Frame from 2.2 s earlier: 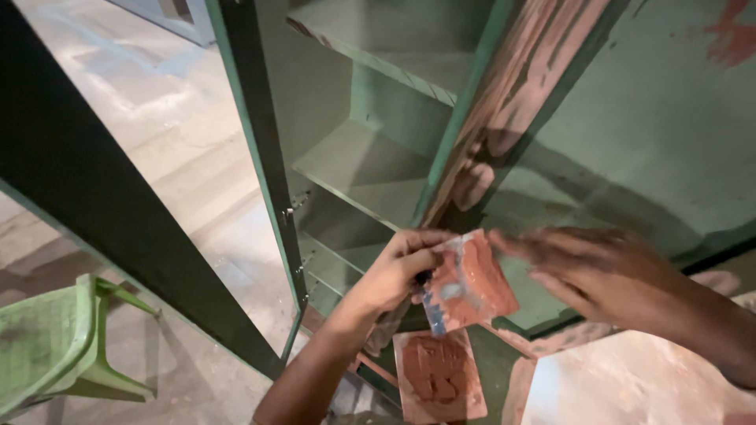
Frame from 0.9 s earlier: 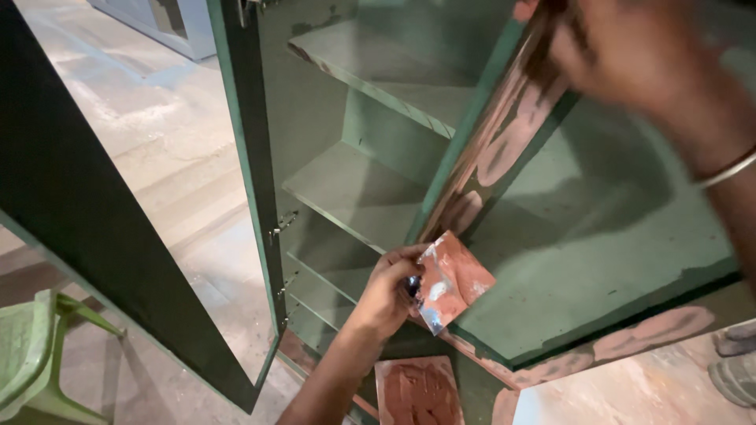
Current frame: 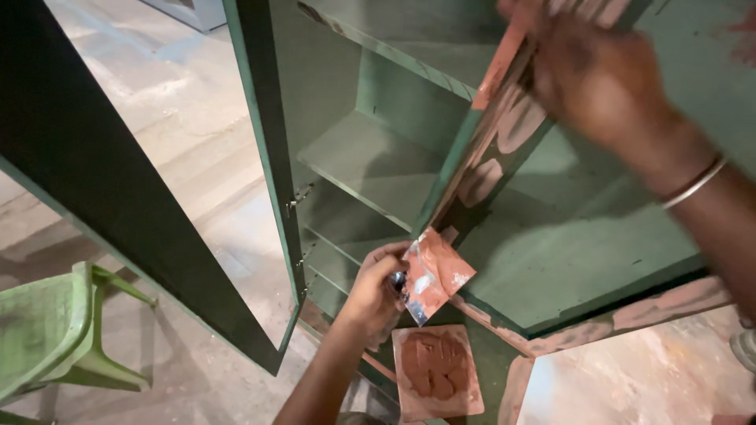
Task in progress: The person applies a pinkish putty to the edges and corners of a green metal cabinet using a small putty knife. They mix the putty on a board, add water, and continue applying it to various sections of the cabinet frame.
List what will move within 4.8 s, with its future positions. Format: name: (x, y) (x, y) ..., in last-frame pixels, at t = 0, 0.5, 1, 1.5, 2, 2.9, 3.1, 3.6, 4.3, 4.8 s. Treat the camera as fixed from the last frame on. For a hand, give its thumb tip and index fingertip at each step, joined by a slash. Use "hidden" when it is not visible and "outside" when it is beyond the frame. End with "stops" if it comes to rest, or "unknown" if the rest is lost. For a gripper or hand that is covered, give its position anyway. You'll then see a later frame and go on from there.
small metal putty knife: (433, 275) (411, 305) (407, 310) (389, 276) (384, 277) (380, 296) (387, 296) (377, 301) (370, 312) (378, 338)
left hand: (402, 264)/(419, 248) (379, 292)/(402, 271) (383, 292)/(400, 284) (360, 279)/(376, 261) (356, 281)/(370, 260) (353, 302)/(368, 280) (358, 304)/(371, 282) (347, 311)/(357, 288) (341, 318)/(353, 295) (354, 330)/(371, 310)
right hand: (531, 67)/(519, 16) (441, 289)/(409, 240) (448, 336)/(402, 294) (447, 159)/(417, 115) (439, 96)/(434, 88) (432, 135)/(419, 124) (416, 135)/(408, 133) (409, 169)/(372, 160) (375, 227)/(342, 196) (419, 306)/(376, 298)

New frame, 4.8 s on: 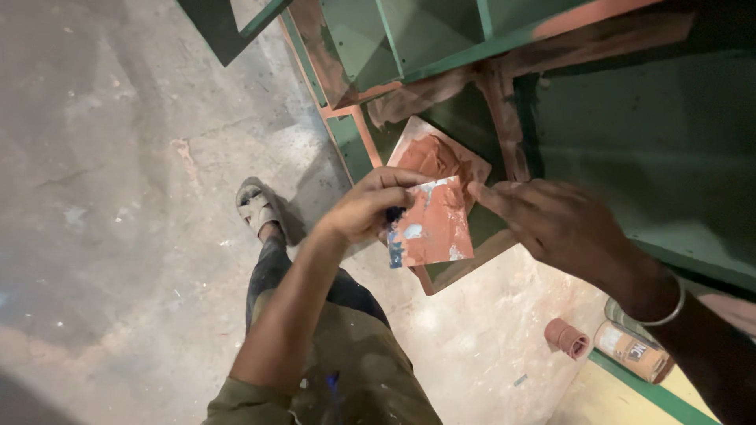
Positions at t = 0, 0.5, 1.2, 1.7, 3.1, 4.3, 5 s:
small metal putty knife: (430, 222) (422, 176) (429, 188) (422, 190) (414, 219) (414, 177) (407, 212)
left hand: (411, 200)/(437, 191) (391, 167)/(413, 152) (398, 177)/(418, 159) (389, 177)/(412, 160) (396, 190)/(416, 182) (384, 166)/(402, 158) (380, 188)/(402, 177)
right hand: (502, 222)/(471, 189) (533, 187)/(515, 137) (570, 91)/(582, 49) (546, 78)/(557, 26) (468, 212)/(435, 176) (486, 112)/(487, 78) (434, 201)/(417, 153)

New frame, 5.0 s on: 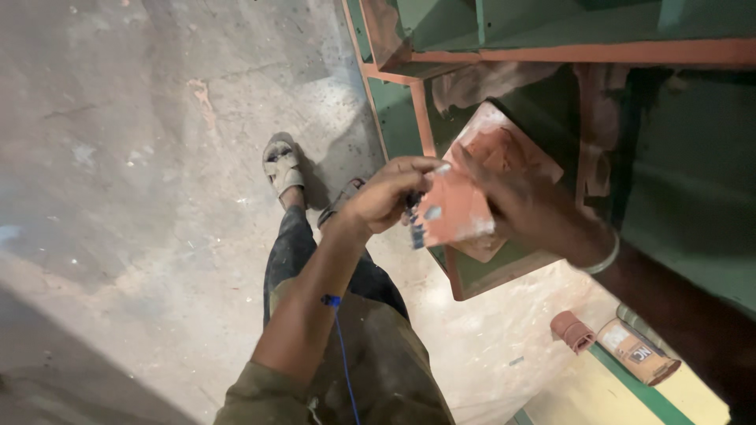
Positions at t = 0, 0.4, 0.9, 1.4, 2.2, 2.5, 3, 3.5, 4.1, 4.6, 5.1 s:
small metal putty knife: (450, 209) (445, 211) (434, 212) (412, 199) (542, 203) (608, 201) outside outside outside outside outside
left hand: (423, 181)/(447, 169) (419, 178)/(443, 165) (409, 189)/(432, 178) (387, 188)/(409, 168) (514, 190)/(551, 167) (581, 182)/(613, 157) outside outside outside outside outside
right hand: (483, 200)/(471, 149) (483, 218)/(469, 163) (513, 72)/(492, 29) (597, 84)/(553, 18) outside unknown

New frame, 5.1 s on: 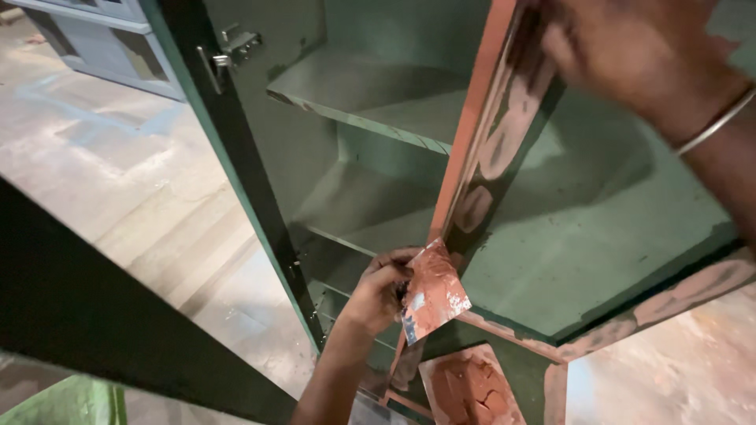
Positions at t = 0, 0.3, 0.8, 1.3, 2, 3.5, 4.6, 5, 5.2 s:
small metal putty knife: (432, 290) (425, 285) (401, 298) (407, 352) outside outside outside (531, 368) (532, 393)
square putty mixing board: (471, 391) (471, 391) (471, 391) (471, 391) (471, 391) (471, 391) (471, 391) (496, 342) (494, 356)
left hand: (403, 278)/(430, 255) (398, 273)/(424, 252) (378, 283)/(403, 266) (384, 338)/(404, 320) (488, 412)/(521, 394) outside outside outside/(474, 416) outside/(464, 416)
right hand: (549, 37)/(537, 6) (540, 90)/(500, 48) (492, 212)/(454, 196) (455, 322)/(430, 282) outside/(533, 391) outside outside (545, 396)/(540, 375) (533, 409)/(521, 383)

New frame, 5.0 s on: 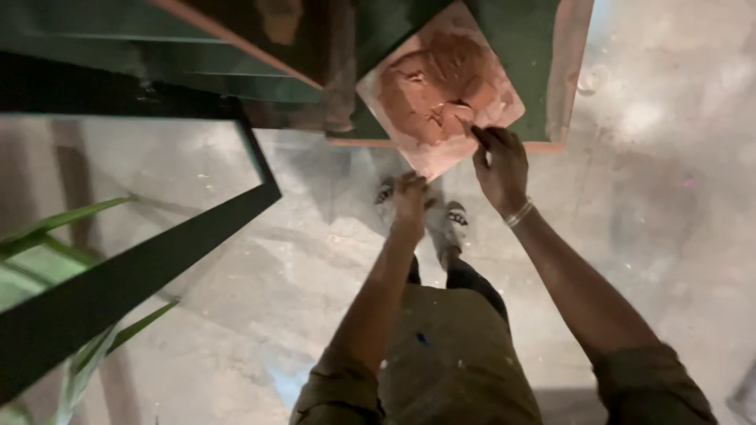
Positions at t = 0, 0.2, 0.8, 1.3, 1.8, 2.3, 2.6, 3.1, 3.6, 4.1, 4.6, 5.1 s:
small metal putty knife: (470, 122) (474, 143) (472, 110) (465, 120) (483, 134) (491, 106) (485, 124) (538, 159) (548, 177) (567, 178) (551, 291) (616, 256)
square putty mixing board: (441, 90) (444, 100) (497, 103) (502, 97) (509, 105) (502, 109) (496, 106) (492, 115) (474, 134) (526, 227) (571, 306) (575, 292)
left hand: (426, 181)/(420, 173) (426, 176)/(415, 168) (462, 178)/(464, 175) (433, 159)/(431, 151) (441, 171)/(432, 150) (446, 164)/(429, 142) (442, 163)/(423, 142) (441, 163)/(422, 140) (440, 165)/(440, 158) (496, 271)/(486, 232) (528, 341)/(522, 283) (523, 334)/(517, 287)
right hand: (484, 148)/(479, 128) (474, 159)/(462, 137) (461, 129)/(455, 116) (465, 142)/(463, 134) (475, 143)/(474, 138) (475, 127)/(473, 120) (470, 136)/(472, 133) (535, 158)/(531, 160) (557, 174)/(553, 175) (566, 178)/(566, 191) (576, 275)/(563, 275) (622, 254)/(607, 239)

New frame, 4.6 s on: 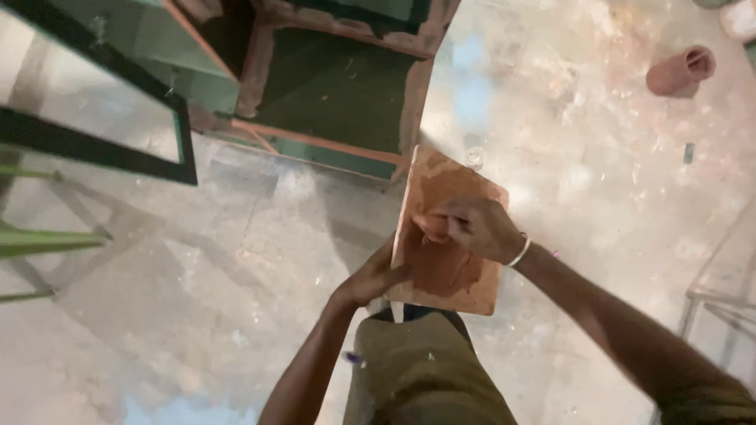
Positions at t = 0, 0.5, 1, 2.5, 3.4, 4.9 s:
small metal putty knife: (435, 226) (488, 199) (539, 234) (516, 219) (499, 230) (514, 228)
square putty mixing board: (448, 234) (452, 216) (499, 210) (496, 221) stops
clear plastic cup: (475, 157) (475, 157) (475, 157) (475, 157) (475, 157) (483, 215)
left hand: (411, 267)/(412, 218) (407, 261)/(408, 224) (501, 239)/(487, 207) (473, 217)/(477, 206) (458, 181)/(461, 173) (496, 225)/(492, 204)
right hand: (454, 211)/(445, 210) (491, 196)/(482, 186) (538, 234)/(535, 242) (517, 221)/(517, 223) (497, 237)/(496, 235) (510, 232)/(511, 227)

